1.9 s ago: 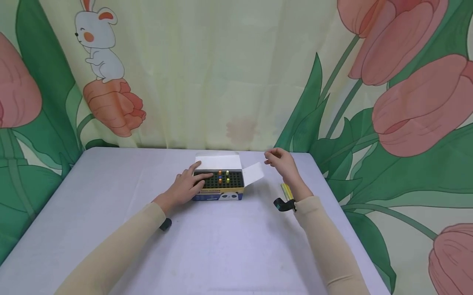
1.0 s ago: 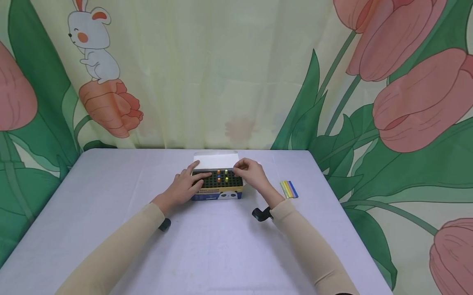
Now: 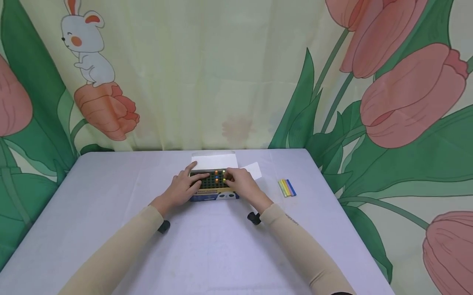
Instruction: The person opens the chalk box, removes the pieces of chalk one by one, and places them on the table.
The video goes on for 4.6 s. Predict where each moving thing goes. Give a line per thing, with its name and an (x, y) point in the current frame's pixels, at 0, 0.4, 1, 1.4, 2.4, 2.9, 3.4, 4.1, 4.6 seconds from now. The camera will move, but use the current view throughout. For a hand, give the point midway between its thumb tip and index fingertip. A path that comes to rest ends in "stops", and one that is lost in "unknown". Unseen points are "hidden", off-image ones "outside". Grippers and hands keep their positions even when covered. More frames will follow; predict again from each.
yellow chalk stick: (224, 181) (224, 181) (224, 180) (224, 179) (224, 178) (224, 177) (226, 173) (230, 171) (238, 170)
right hand: (226, 182) (226, 181) (225, 179) (225, 179) (226, 174) (227, 171) (229, 166) (235, 161) (240, 159)

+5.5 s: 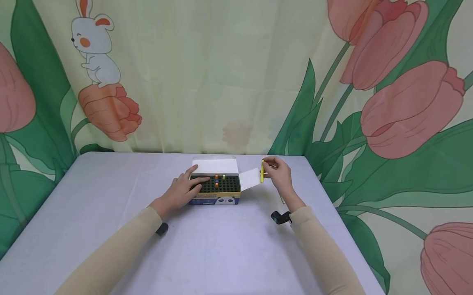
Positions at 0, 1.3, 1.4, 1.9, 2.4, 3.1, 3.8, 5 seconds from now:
yellow chalk stick: (262, 173) (280, 195) stops
right hand: (265, 161) (280, 184) (280, 185) (279, 187) (279, 188) (278, 188) (281, 174) (234, 163)

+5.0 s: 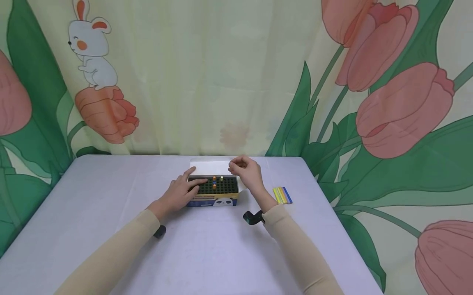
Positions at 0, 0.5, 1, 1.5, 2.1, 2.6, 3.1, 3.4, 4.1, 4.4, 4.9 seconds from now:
orange chalk stick: (214, 187) (214, 187) (215, 186) (215, 185) (215, 185) (215, 184) (215, 183) (216, 182) (223, 175) (234, 171) (256, 168)
right hand: (231, 164) (216, 184) (215, 186) (215, 186) (215, 185) (215, 184) (214, 182) (215, 179) (223, 166) (232, 161) (255, 156)

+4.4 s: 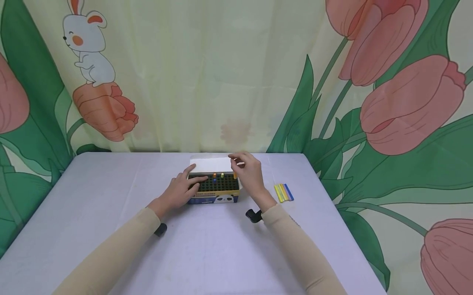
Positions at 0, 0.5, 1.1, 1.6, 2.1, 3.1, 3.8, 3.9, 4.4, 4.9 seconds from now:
orange chalk stick: (234, 170) (257, 166) (273, 174) (276, 190) (277, 194) stops
right hand: (232, 159) (256, 153) (273, 163) (275, 178) (276, 184) (276, 185) (262, 154) (255, 153) (219, 171) (217, 183)

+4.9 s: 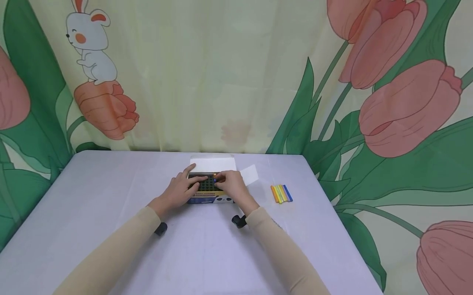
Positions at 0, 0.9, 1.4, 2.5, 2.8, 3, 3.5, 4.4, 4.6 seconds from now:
blue chalk stick: (215, 180) (216, 178) (215, 177) (218, 172) (221, 170) (224, 169) (237, 166) (275, 173) (273, 181)
right hand: (216, 182) (215, 180) (215, 176) (221, 165) (226, 160) (228, 159) (242, 157) (280, 164) (276, 172)

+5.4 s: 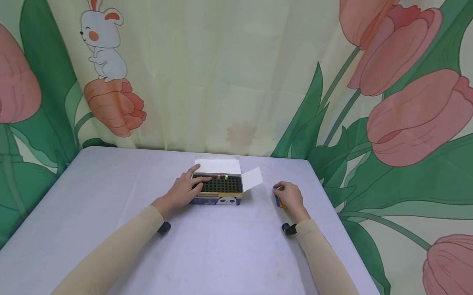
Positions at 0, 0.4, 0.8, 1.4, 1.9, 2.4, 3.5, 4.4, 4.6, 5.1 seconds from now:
right hand: (277, 190) (276, 192) (276, 193) (276, 192) (281, 177) (274, 151) (227, 179) (228, 177) stops

